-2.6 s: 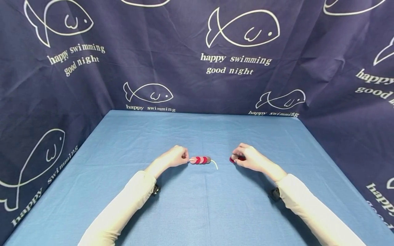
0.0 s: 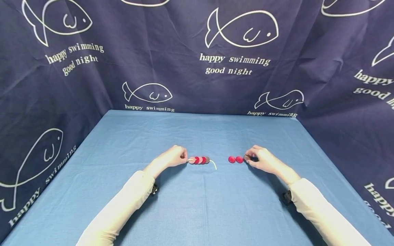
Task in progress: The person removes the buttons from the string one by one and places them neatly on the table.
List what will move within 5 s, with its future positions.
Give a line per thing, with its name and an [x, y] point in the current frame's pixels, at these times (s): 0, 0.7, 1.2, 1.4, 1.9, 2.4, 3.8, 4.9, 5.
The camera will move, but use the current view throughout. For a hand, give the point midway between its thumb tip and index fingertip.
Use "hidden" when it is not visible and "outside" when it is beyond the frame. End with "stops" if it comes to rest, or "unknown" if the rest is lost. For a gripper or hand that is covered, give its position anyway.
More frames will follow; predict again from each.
right hand: [251, 159] [251, 160] [251, 160] [251, 161] [250, 159] [245, 155] [226, 153] [215, 156] [214, 156]

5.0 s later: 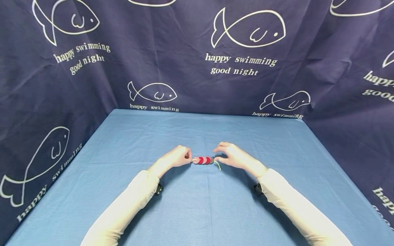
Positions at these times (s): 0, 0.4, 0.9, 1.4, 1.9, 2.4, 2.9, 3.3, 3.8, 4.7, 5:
brown button: [212, 161] [212, 161] [212, 161] [212, 160] [213, 160] [213, 160] [213, 159] [214, 158] [216, 158] [221, 159] [223, 158]
right hand: [218, 156] [215, 158] [214, 160] [213, 163] [212, 164] [212, 164] [213, 162] [215, 160] [218, 161] [223, 162] [224, 161]

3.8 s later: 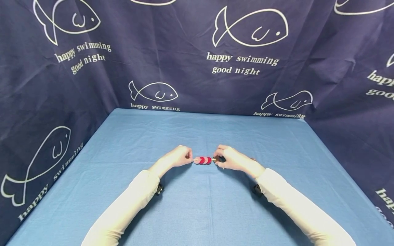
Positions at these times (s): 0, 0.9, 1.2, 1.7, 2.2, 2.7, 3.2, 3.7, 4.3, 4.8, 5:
brown button: [217, 159] [221, 159] [224, 159] [226, 159] [228, 159] [230, 159] stops
right hand: [219, 161] [223, 162] [225, 161] [228, 161] [230, 163] [232, 163] [232, 162] stops

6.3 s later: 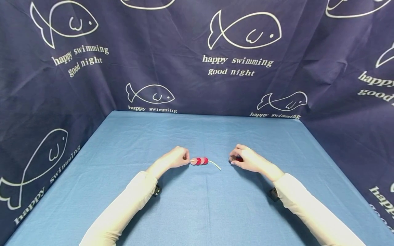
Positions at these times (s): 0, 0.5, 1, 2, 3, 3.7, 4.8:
brown button: [232, 159] [234, 158] [235, 158] [237, 159] [242, 159] [245, 159] [251, 159]
right hand: [235, 161] [237, 160] [239, 160] [241, 160] [245, 160] [250, 160] [256, 160]

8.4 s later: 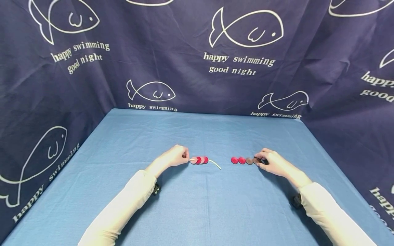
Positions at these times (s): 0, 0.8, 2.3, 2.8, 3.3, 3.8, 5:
right hand: [261, 161] [255, 158] [239, 156] [234, 157] [229, 157] [225, 157] [216, 158]

